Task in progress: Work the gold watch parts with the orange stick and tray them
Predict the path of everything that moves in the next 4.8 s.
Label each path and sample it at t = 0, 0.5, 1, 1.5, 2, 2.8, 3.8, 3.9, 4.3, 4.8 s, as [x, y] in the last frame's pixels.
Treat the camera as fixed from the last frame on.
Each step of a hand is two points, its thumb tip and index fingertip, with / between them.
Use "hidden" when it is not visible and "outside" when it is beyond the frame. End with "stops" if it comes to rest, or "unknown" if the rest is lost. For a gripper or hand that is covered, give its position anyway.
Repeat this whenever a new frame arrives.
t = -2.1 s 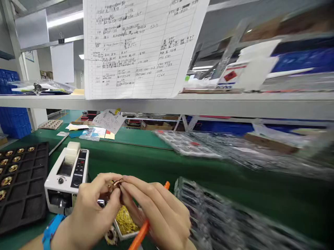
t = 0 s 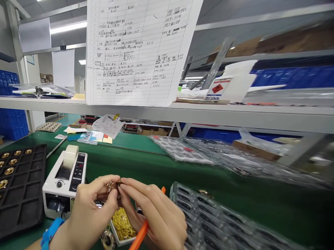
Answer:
rose-gold watch case: [115, 187] [113, 188] [109, 184] [108, 192] [106, 190] [108, 179] [141, 172] [150, 172] [143, 171] [123, 186]
orange stick: [145, 228] [144, 230] [134, 221] [149, 225] [139, 227] [152, 198] [190, 199] [192, 201] [197, 192] [154, 189]
left hand: [116, 189]/[122, 180] [115, 192]/[123, 183] [113, 183]/[114, 184] [118, 190]/[111, 188] [112, 194]/[109, 192] [113, 175]/[113, 185] [86, 217]/[88, 223] [61, 208]/[70, 220] [75, 198]/[75, 207] [119, 188]/[114, 201]
right hand: [124, 189]/[119, 189] [123, 190]/[119, 189] [119, 186]/[115, 186] [125, 188]/[115, 188] [118, 189]/[119, 203] [128, 174]/[133, 197] [143, 173]/[143, 176] [151, 175]/[154, 175] [151, 176]/[146, 179] [133, 184]/[133, 197]

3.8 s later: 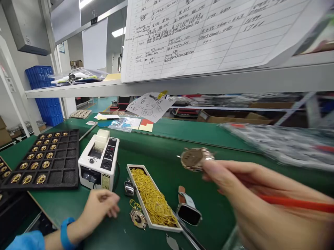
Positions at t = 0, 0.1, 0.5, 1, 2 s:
rose-gold watch case: [195, 159] [210, 160] [197, 156] [163, 169] [161, 169]
orange stick: [292, 203] [297, 208] [315, 195] [213, 177] [212, 180]
left hand: [117, 191]/[119, 198] [94, 179]/[102, 191] [106, 174]/[107, 180] [157, 170]/[149, 181] [149, 166]/[134, 174]
right hand: [197, 160]/[198, 164] [212, 164]/[217, 166] [210, 163]/[201, 167] [179, 167]/[176, 183] [176, 166]/[171, 179]

